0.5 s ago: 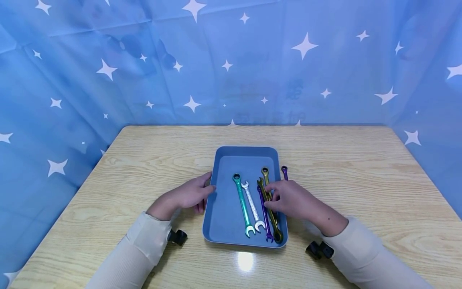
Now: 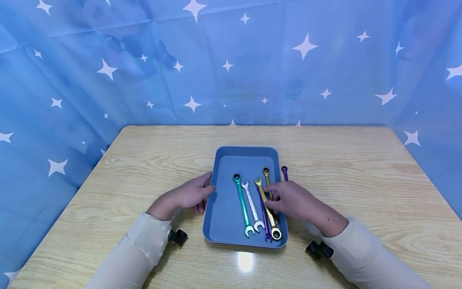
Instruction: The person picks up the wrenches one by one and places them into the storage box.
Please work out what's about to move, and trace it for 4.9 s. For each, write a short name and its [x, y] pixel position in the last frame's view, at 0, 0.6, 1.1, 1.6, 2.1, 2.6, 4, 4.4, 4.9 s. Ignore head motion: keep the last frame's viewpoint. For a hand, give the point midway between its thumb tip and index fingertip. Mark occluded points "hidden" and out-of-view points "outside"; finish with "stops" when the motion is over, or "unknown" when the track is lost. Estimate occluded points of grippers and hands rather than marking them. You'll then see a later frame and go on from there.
right hand: [269, 198] [270, 189] [286, 177] [289, 181] [293, 184] [293, 190] [301, 197] stops

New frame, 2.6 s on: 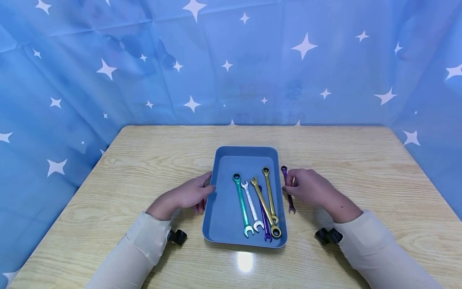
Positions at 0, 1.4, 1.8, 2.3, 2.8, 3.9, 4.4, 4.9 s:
small purple ratchet wrench: [288, 190] [294, 191] [295, 193] [296, 192] [297, 193] [291, 174] [283, 171] [280, 175]
right hand: [293, 190] [301, 197] [304, 197] [303, 194] [304, 192] [295, 173] [286, 172] [281, 171]

